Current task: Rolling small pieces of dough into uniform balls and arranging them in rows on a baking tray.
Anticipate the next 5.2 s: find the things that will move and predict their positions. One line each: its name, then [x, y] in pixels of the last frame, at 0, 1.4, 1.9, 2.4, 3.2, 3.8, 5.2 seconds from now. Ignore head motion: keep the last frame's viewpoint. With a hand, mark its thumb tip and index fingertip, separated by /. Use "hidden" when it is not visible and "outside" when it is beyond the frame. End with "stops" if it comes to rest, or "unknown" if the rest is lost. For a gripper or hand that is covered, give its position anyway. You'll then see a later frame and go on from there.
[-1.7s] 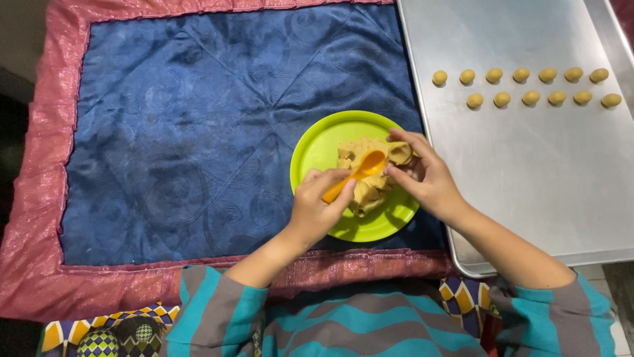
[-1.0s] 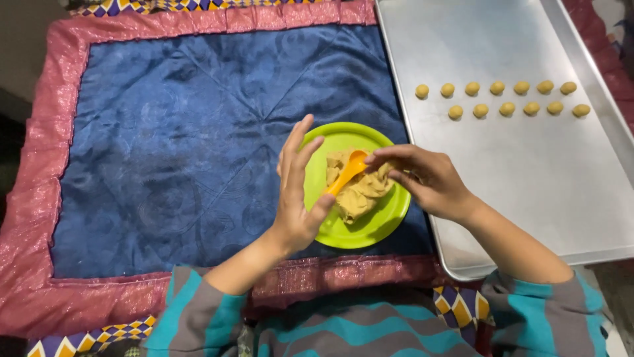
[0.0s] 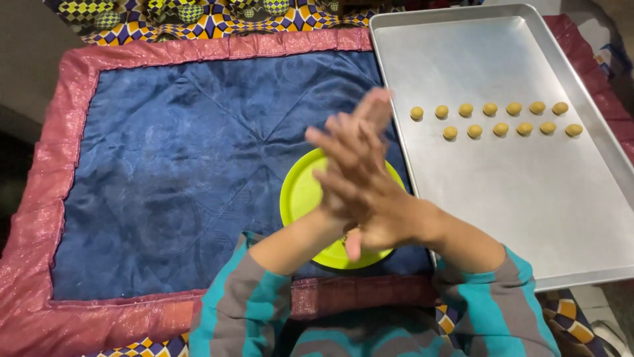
left hand: [335, 131]/[376, 97] [362, 132]/[398, 124] [355, 164]/[409, 135] [384, 151]/[416, 140] [375, 184]/[407, 155] [371, 140]/[406, 116] [360, 121]/[409, 105]
right hand: [348, 249]/[312, 169] [347, 220]/[332, 129] [347, 234]/[314, 161] [359, 238]/[318, 155] [364, 231]/[326, 146] [350, 236]/[316, 167] [358, 254]/[315, 177]

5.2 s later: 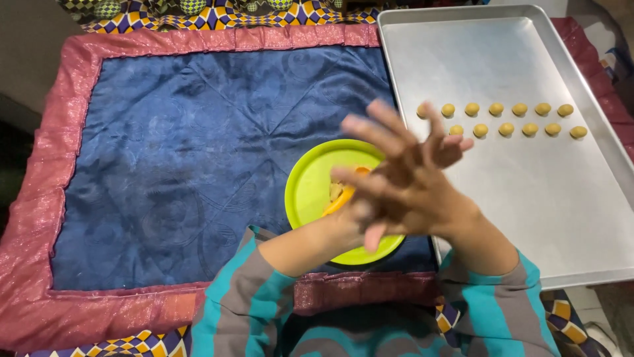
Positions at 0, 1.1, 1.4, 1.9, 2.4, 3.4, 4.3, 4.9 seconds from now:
small yellow dough ball: hidden [405, 145] [398, 147] [401, 153] [397, 158] [400, 156] [398, 160] [395, 158]
left hand: [369, 119]/[419, 104] [399, 146]/[421, 95] [402, 157]/[421, 117] [402, 167]/[417, 124] [405, 178]/[420, 134] [404, 179]/[424, 133] [401, 177]/[419, 136] [404, 174]/[426, 135]
right hand: [366, 253]/[323, 174] [379, 148]/[389, 125] [374, 155]/[393, 124] [383, 150]/[395, 131] [382, 154]/[390, 132] [381, 147]/[393, 134] [377, 154]/[389, 134] [382, 154]/[393, 141]

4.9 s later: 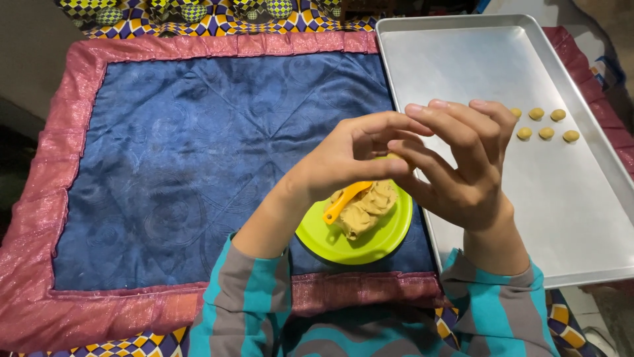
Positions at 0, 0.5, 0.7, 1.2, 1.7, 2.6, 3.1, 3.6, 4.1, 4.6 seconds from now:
right hand: [380, 155]/[391, 142] [378, 147]/[390, 133] [373, 146]/[386, 127] [378, 145]/[391, 126] [372, 150]/[390, 126] [377, 148]/[388, 135] [376, 149]/[389, 135] [379, 149]/[391, 132] [378, 160]/[394, 133] [380, 172]/[401, 124]

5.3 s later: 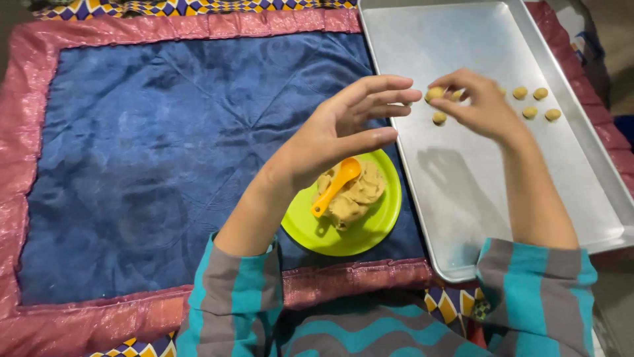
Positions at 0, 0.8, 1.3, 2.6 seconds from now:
small yellow dough ball: [435, 95] [418, 112] stops
left hand: [388, 142]/[406, 86] [387, 141]/[407, 94] stops
right hand: [435, 104]/[434, 89] [414, 127]/[412, 115] [446, 116]/[445, 108] [456, 106]/[446, 95]

